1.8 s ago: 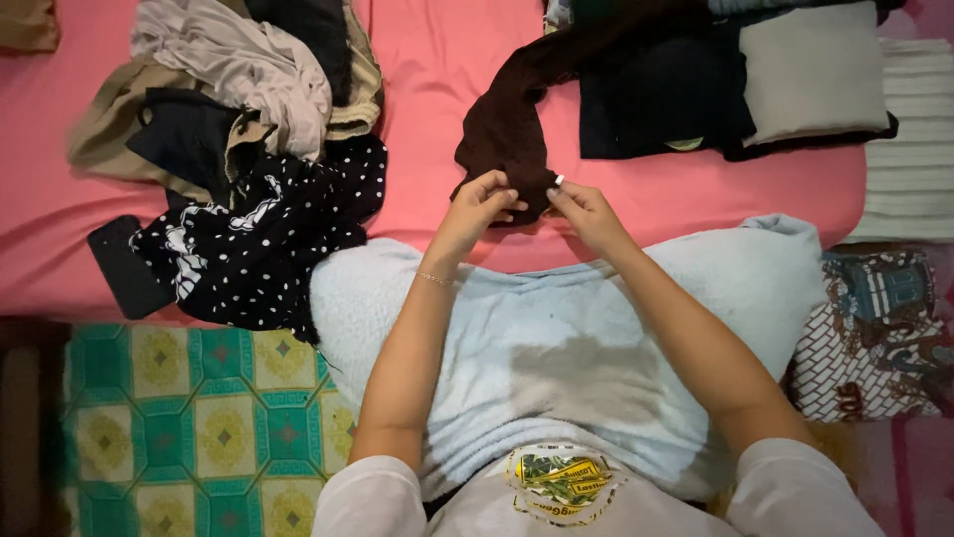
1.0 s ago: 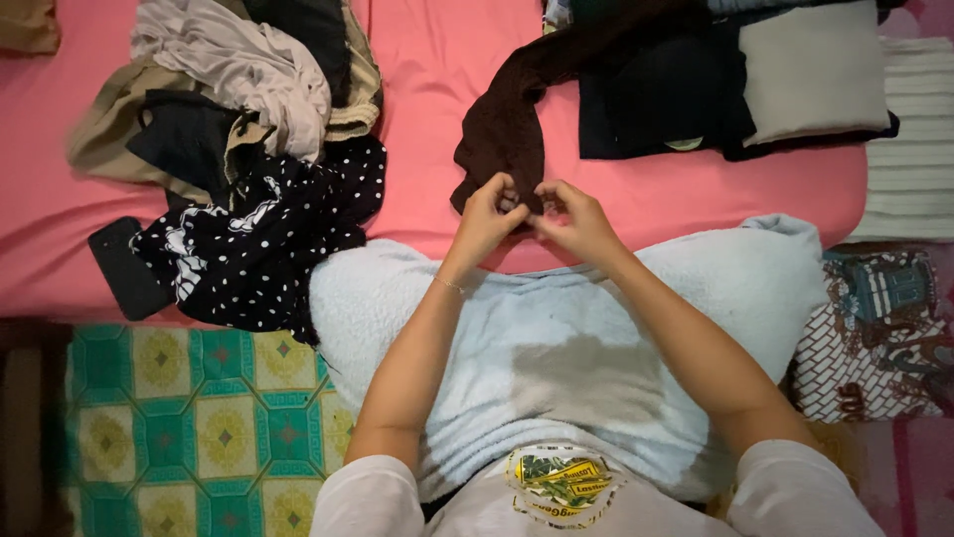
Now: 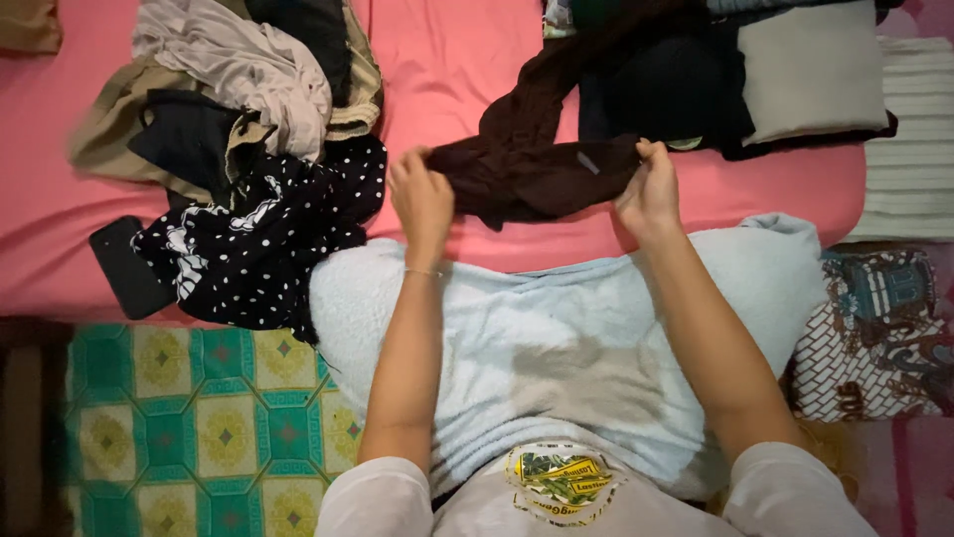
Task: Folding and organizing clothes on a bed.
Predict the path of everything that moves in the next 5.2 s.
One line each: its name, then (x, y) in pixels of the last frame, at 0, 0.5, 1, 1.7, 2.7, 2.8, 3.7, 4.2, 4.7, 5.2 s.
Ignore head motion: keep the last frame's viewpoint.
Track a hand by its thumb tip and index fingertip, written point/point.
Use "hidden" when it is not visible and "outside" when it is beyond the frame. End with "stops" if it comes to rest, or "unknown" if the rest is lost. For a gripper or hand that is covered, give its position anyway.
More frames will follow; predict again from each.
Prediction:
left hand: (431, 169)/(428, 151) (548, 199)/(541, 185) (527, 183)/(529, 184) (527, 181)/(528, 190) (513, 160)/(511, 171) (511, 158)/(509, 173) (534, 176)/(534, 179) (525, 175)/(524, 176) (520, 172)/(519, 175) (529, 178)/(535, 167)
right hand: (640, 142)/(624, 134) (614, 152)/(587, 156) (609, 145)/(584, 143) (593, 142)/(584, 141) (592, 142)/(581, 142) (596, 140)/(586, 143) (608, 139)/(592, 140) (611, 135)/(595, 138) (609, 140)/(600, 143) (575, 165)/(561, 180)

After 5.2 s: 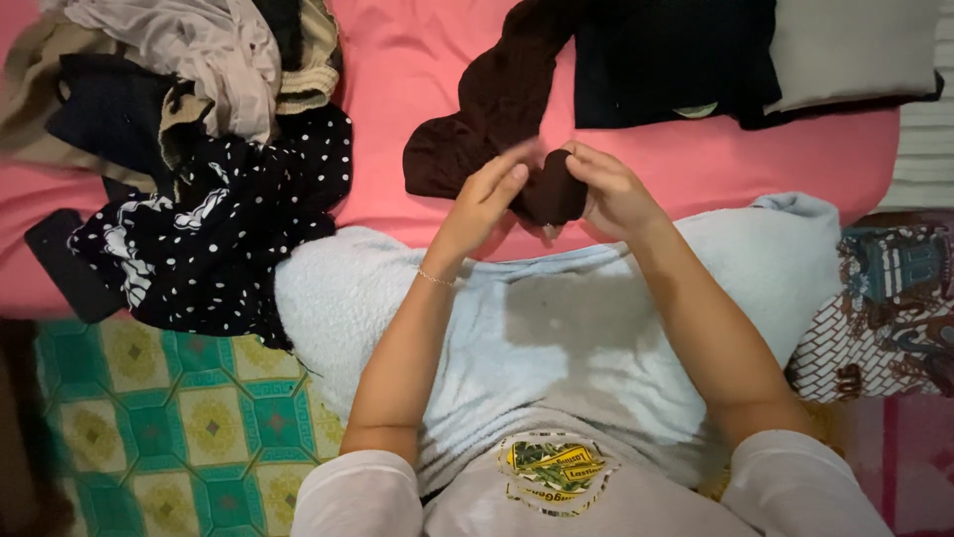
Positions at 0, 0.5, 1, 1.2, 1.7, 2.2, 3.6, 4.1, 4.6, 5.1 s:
dark brown garment with a small metal tag: (504, 125) (515, 142) (528, 202) (528, 196) (547, 192) (538, 188) (530, 182) (528, 200) (523, 191) (525, 203)
left hand: (525, 171)/(532, 155) (508, 193)/(508, 200) (480, 166)/(502, 179) (486, 156)/(495, 171) (523, 204)/(537, 222) (515, 196)/(533, 199) (516, 194)/(528, 184) (504, 179)/(522, 177) (471, 156)/(491, 145) (497, 186)/(499, 133)
right hand: (577, 155)/(561, 171) (555, 245)/(552, 247) (569, 205)/(540, 198) (586, 151)/(555, 150) (606, 143)/(577, 148) (599, 139)/(590, 135) (544, 208)/(547, 195) (566, 178)/(560, 164) (579, 164)/(580, 151) (559, 180)/(557, 170)

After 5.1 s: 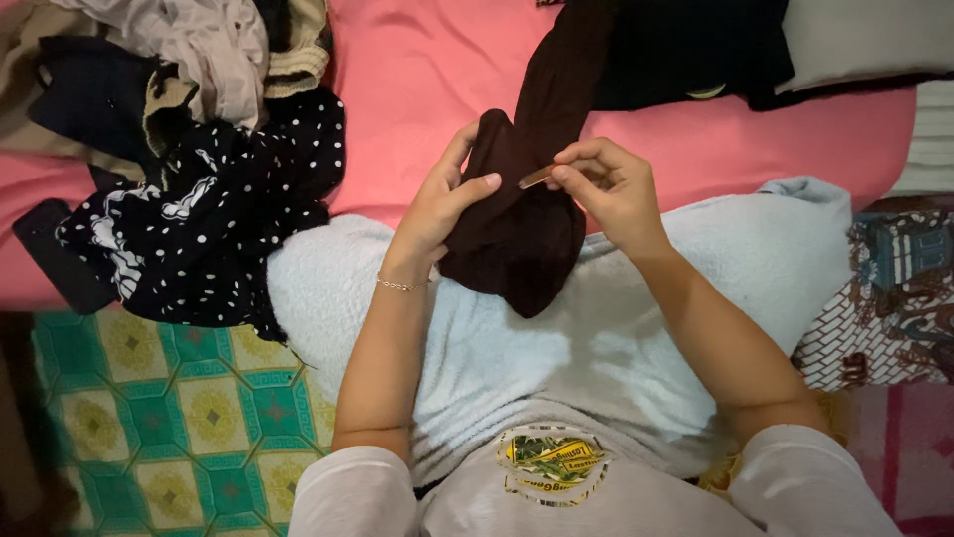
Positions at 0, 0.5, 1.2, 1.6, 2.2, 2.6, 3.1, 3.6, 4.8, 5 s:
left hand: (497, 177)/(499, 120) (507, 191)/(504, 130) (491, 177)/(504, 142) (484, 166)/(502, 160) (481, 151)/(502, 148) (482, 156)/(481, 116) (500, 169)/(501, 170) (514, 174)/(520, 184) (516, 178)/(512, 175) (515, 180)/(509, 178)
right hand: (562, 170)/(560, 159) (560, 159)/(545, 177) (572, 167)/(559, 157) (559, 189)/(551, 168) (550, 204)/(541, 175) (556, 181)/(553, 148) (556, 177)/(559, 153) stops

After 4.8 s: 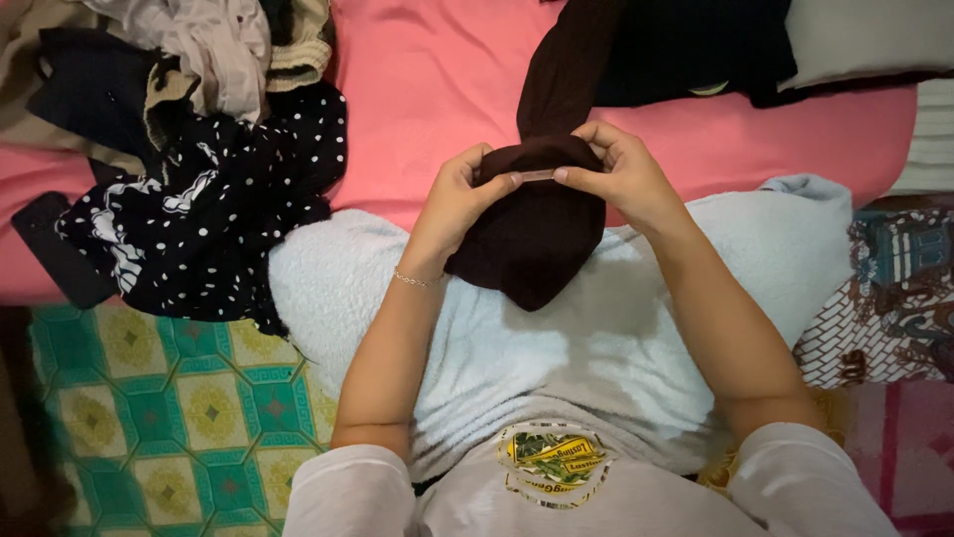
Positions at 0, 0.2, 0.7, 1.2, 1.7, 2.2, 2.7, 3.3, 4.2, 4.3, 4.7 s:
left hand: (518, 176)/(514, 173) (517, 179)/(511, 176) (517, 179)/(505, 177) (517, 180)/(514, 166) (520, 184)/(517, 167) (522, 190)/(524, 167) (523, 189)/(524, 169) (518, 176)/(523, 164) (502, 157)/(510, 154) (502, 156)/(512, 153) (518, 169)/(528, 184)

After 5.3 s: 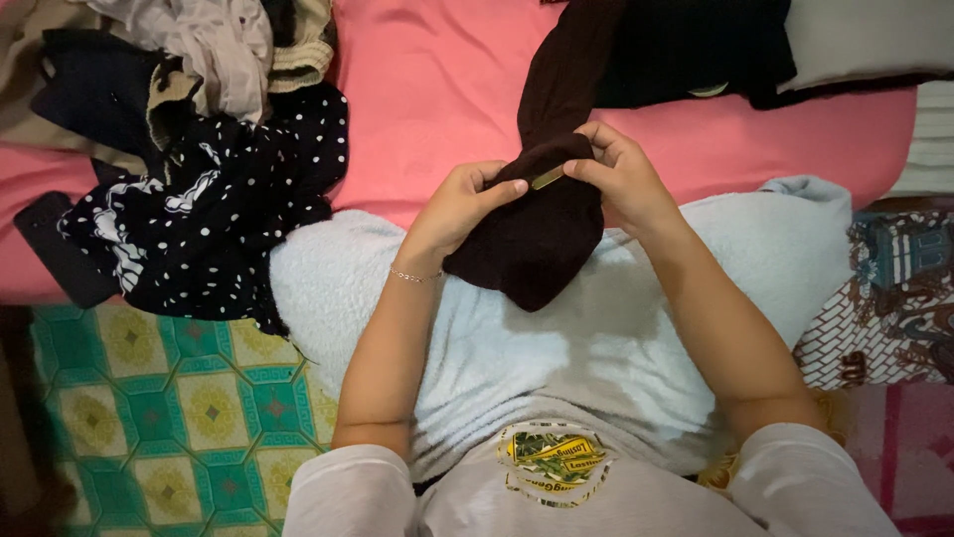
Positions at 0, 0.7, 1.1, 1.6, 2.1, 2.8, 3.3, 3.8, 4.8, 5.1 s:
dark brown garment with a small metal tag: (540, 198) (530, 202) (531, 201) (531, 202) stops
right hand: (568, 165)/(567, 142) (541, 188)/(544, 172) (553, 176)/(550, 167) (554, 178)/(552, 172) (541, 189)/(546, 181) (546, 193)/(553, 189) (554, 192)/(558, 187) (567, 189)/(567, 189) (542, 186)/(544, 175) (545, 187)/(550, 178)

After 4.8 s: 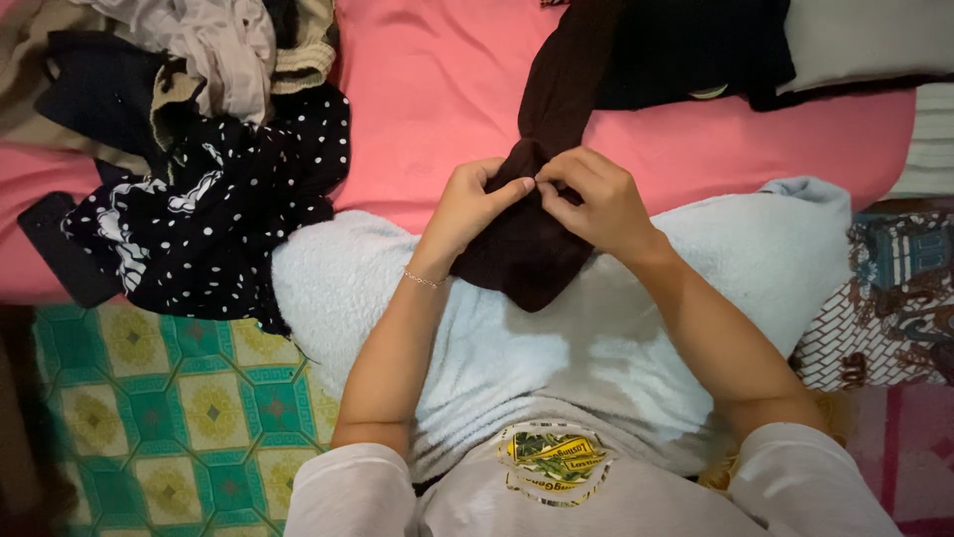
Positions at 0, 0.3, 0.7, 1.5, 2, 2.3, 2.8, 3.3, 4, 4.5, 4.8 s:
dark brown garment with a small metal tag: (529, 207) (531, 208) (534, 203) (534, 200) (529, 203) (528, 201) (531, 198) (541, 190) (529, 206) (533, 197) (532, 199)
right hand: (543, 187)/(546, 176) (547, 187)/(551, 178) (559, 181)/(561, 176) (559, 173)/(557, 156) (555, 176)/(551, 171) (562, 175)/(557, 160) (550, 175)/(548, 167) (597, 130)/(589, 134) (540, 194)/(545, 174) (550, 172)/(548, 162) (549, 181)/(551, 171)

